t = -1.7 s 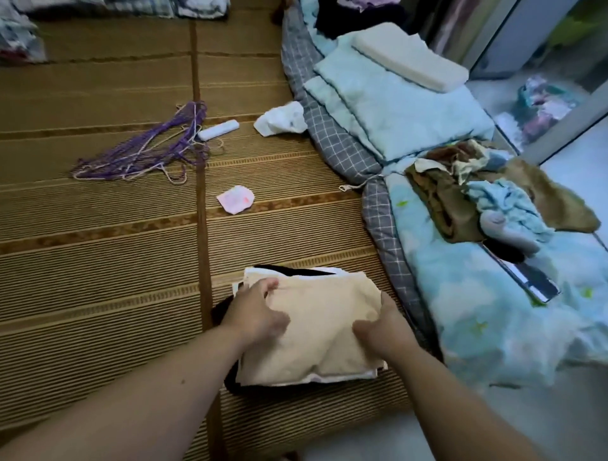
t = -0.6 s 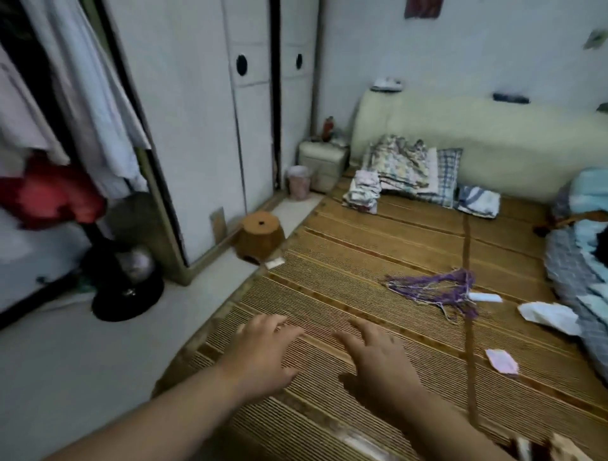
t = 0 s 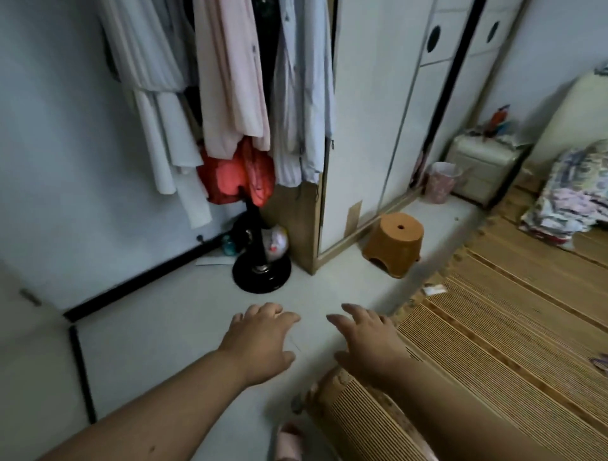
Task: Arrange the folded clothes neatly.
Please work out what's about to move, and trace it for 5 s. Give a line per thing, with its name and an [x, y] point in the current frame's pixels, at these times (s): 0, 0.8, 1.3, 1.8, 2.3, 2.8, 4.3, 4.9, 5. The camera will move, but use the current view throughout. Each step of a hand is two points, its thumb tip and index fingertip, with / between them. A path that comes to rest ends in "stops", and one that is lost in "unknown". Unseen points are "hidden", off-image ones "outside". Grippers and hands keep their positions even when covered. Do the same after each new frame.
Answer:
stack of folded clothes with pink heart-print top: [564, 215] [564, 215] [564, 215] [564, 215] [564, 215] [564, 215] [555, 215] [544, 226] [543, 226]
left hand: [297, 347]/[301, 305] [306, 193]/[321, 181] [395, 186]/[410, 178] [459, 165]/[472, 162] [497, 166]/[511, 168] [536, 166]/[551, 166] [558, 210]/[578, 205] [544, 219]/[550, 220] [545, 219]/[551, 220]
right hand: [333, 350]/[324, 308] [322, 202]/[328, 187] [404, 189]/[415, 182] [472, 167]/[480, 165] [509, 169]/[525, 171] [554, 179]/[570, 184] [561, 217]/[583, 234] [545, 225]/[557, 241] [547, 225]/[556, 242]

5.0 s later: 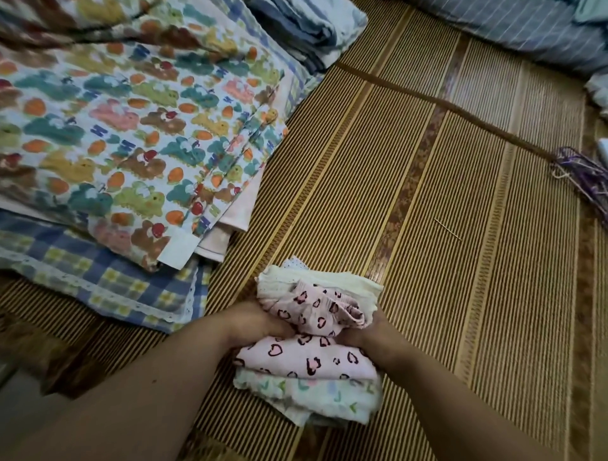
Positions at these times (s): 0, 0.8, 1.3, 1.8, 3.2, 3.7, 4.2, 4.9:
stack of folded clothes with pink heart-print top: [311, 340] [312, 340] [424, 316] hidden hidden hidden hidden hidden
left hand: [289, 335]/[290, 318] [297, 332]/[298, 311] [402, 292]/[412, 277] unknown
right hand: [329, 346]/[343, 306] [336, 333]/[343, 305] [506, 309]/[463, 270] unknown

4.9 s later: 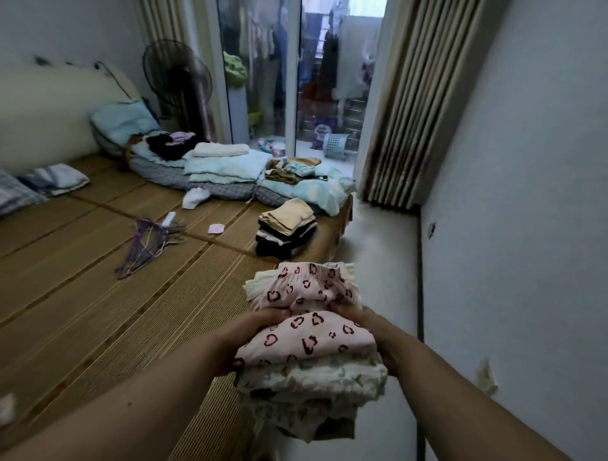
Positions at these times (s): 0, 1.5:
stack of folded clothes with pink heart-print top: [308, 342] [256, 243]
left hand: [289, 316]/[297, 321] [253, 242]/[247, 246]
right hand: [328, 307]/[333, 305] [256, 234]/[251, 228]

